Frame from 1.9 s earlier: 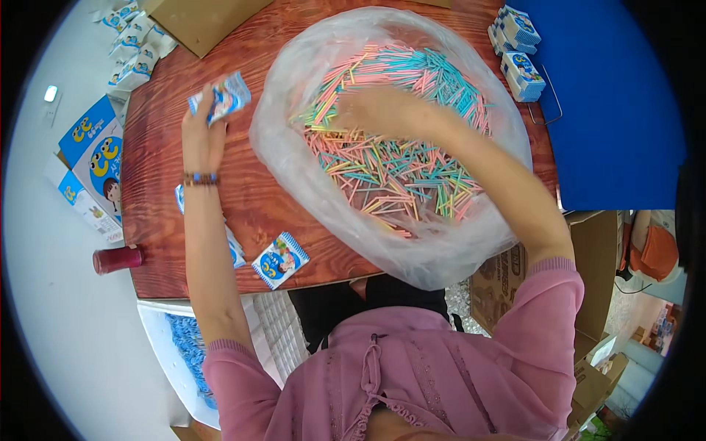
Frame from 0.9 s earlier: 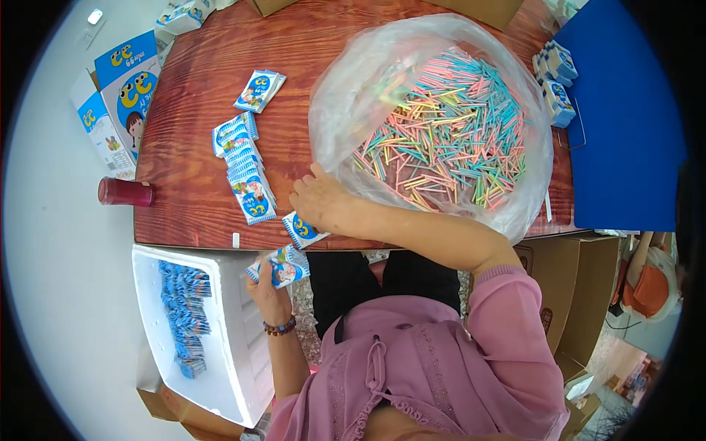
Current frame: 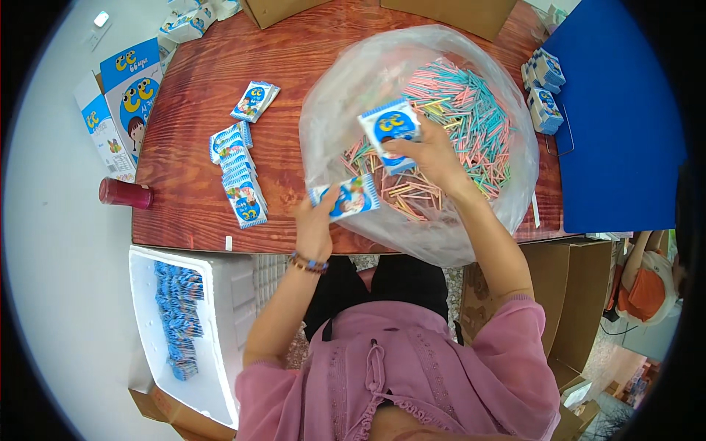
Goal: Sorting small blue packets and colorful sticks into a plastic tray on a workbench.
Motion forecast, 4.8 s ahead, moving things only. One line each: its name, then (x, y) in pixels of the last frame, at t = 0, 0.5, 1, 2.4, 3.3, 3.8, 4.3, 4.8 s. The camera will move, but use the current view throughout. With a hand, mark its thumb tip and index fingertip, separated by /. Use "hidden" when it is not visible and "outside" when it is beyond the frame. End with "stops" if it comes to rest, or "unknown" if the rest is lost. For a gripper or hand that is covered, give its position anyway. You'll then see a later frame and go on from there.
small blue and white packet: (345, 198) (375, 135) (300, 211) (356, 223) (368, 195) (360, 199) (358, 201) (363, 198)
small blue and white packet: (392, 132) (447, 133) (329, 171) stops
left hand: (332, 188)/(335, 184) (368, 123)/(369, 117) (291, 205)/(292, 197) (347, 214)/(348, 202) (351, 182)/(350, 175) (343, 186)/(343, 177) (339, 190)/(339, 180) (343, 185)/(346, 176)
right hand: (388, 145)/(386, 126) (438, 137)/(436, 129) (330, 179)/(322, 172) (492, 226)/(494, 214) (386, 185)/(389, 191) (422, 80)/(421, 73) (418, 85)/(413, 79) (431, 72)/(429, 70)

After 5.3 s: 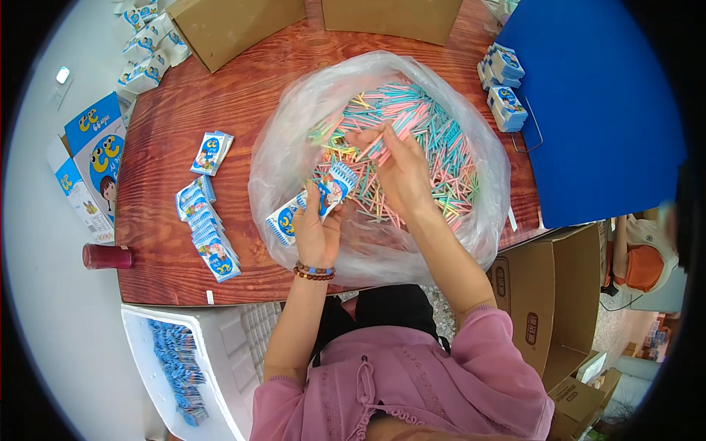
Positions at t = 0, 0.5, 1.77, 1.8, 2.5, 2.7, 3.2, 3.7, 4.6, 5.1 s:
small blue and white packet: (330, 191) (337, 196) (327, 195) (327, 195) (314, 186) (296, 190) (239, 227) (220, 264) stops
bunch of colorful sticks: (392, 132) (372, 153) (363, 168) (362, 168) hidden hidden hidden hidden hidden hidden
left hand: (309, 187)/(323, 185) (313, 191)/(323, 186) (307, 190)/(315, 185) (308, 189)/(315, 183) (296, 188)/(320, 167) (287, 193)/(307, 170) (236, 228)/(240, 211) (241, 280)/(225, 276) (292, 220)/(273, 202) (289, 214)/(287, 205)
right hand: (391, 124)/(371, 132) (364, 150)/(348, 149) (356, 168)/(341, 158) (356, 168)/(341, 156) (325, 177)/(314, 142) (305, 197)/(307, 136) (259, 219)/(262, 217) (224, 244)/(230, 240) (299, 197)/(304, 192) (315, 210)/(312, 204)

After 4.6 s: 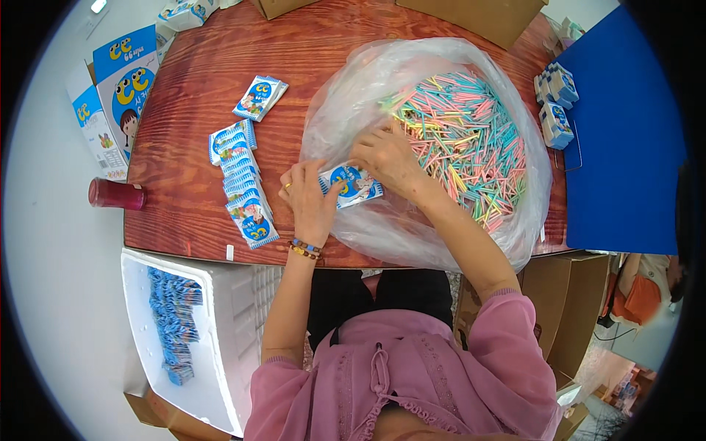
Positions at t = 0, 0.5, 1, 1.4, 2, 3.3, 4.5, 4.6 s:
small blue and white packet: (351, 184) (366, 188) (371, 187) (371, 186) (366, 195) (387, 166) (370, 160) (360, 165)
left hand: (341, 183)/(324, 161) (350, 176)/(347, 166) (354, 183)/(356, 178) (346, 178)/(352, 173) (343, 190)/(348, 184) (361, 164)/(368, 162) (346, 164)/(366, 149) (336, 170)/(355, 151)
right hand: (355, 161)/(361, 157) (377, 177)/(374, 170) (389, 180)/(385, 179) (394, 211)/(392, 183) (425, 99)/(428, 94) (464, 126)/(444, 125) (386, 171)/(392, 130) (377, 174)/(377, 146)

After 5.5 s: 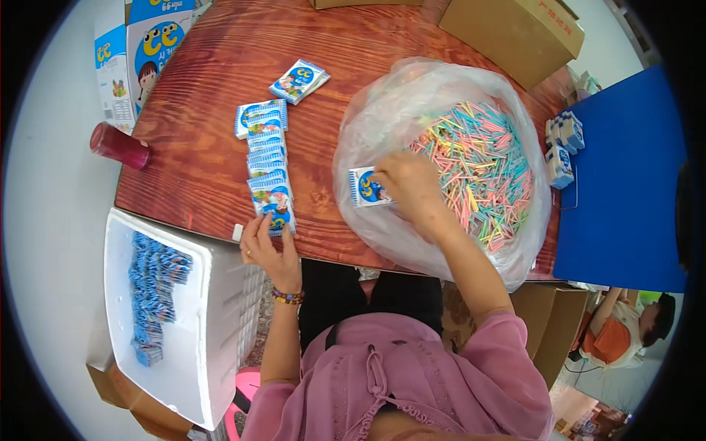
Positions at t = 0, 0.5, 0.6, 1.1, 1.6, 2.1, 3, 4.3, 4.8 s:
small blue and white packet: (373, 185) (379, 179) (380, 182) (394, 179) (395, 186) (377, 188) (381, 187) (398, 178) (386, 167)
left hand: (286, 228)/(271, 214) (330, 203)/(324, 189) (350, 193)/(342, 175) (393, 178)/(394, 172) (385, 178)/(390, 174) (364, 185)/(371, 180) (366, 179)/(377, 177) (375, 173)/(390, 167) (365, 168)/(382, 155)
right hand: (371, 180)/(372, 165) (394, 172)/(400, 166) (398, 167)/(404, 163) (425, 177)/(422, 159) (435, 178)/(434, 189) (494, 125)/(490, 118) (511, 111)/(503, 114) (450, 169)/(436, 146) (419, 179)/(424, 146)

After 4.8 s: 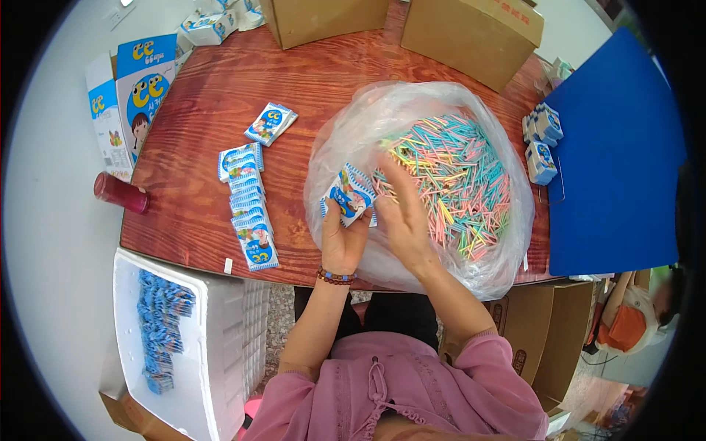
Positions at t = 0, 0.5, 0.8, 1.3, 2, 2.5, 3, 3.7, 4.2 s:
small blue and white packet: (351, 194) (299, 226) (261, 246) stops
small blue and white packet: (334, 209) (334, 209) (334, 209) (334, 209) (351, 213) (351, 209) (375, 210) (377, 213) (371, 211)
left hand: (329, 198)/(344, 183) (289, 233)/(287, 223) (263, 268)/(243, 257) (270, 261)/(246, 248) (338, 223)/(319, 196) (340, 208)/(333, 198) (352, 210)/(353, 202) (351, 212)/(352, 203) (344, 210)/(350, 206)
right hand: (372, 201)/(374, 169) (306, 216)/(306, 221) (264, 233)/(270, 233) (359, 199)/(364, 190) (357, 202)/(358, 195) (362, 199)/(359, 195) (382, 203)/(378, 203) (384, 207)/(380, 211) (400, 225)/(399, 212)

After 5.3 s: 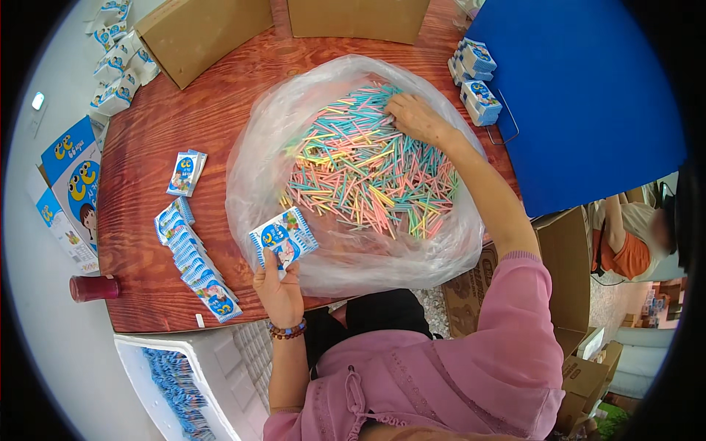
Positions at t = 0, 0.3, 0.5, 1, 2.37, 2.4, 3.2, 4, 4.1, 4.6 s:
bunch of colorful sticks: hidden (396, 107) (398, 99) (382, 127) (330, 196) (330, 198) hidden hidden hidden hidden
few pink sticks: hidden hidden hidden hidden hidden hidden hidden (325, 189) (312, 198) hidden
left hand: (267, 254)/(275, 250) (267, 254)/(275, 250) (266, 254)/(275, 250) (277, 244)/(282, 238) (276, 234)/(288, 227) (276, 234)/(288, 226) (272, 240)/(284, 234) (277, 239)/(288, 227) (274, 240)/(285, 227) (262, 243)/(272, 222)
right hand: (400, 120)/(388, 112) (398, 114)/(394, 108) (397, 105)/(395, 105) (380, 116)/(373, 121) (325, 195)/(310, 189) (324, 198)/(308, 191) (376, 158)/(376, 156) (321, 200)/(322, 198) (311, 216)/(310, 211) (298, 239)/(288, 217)

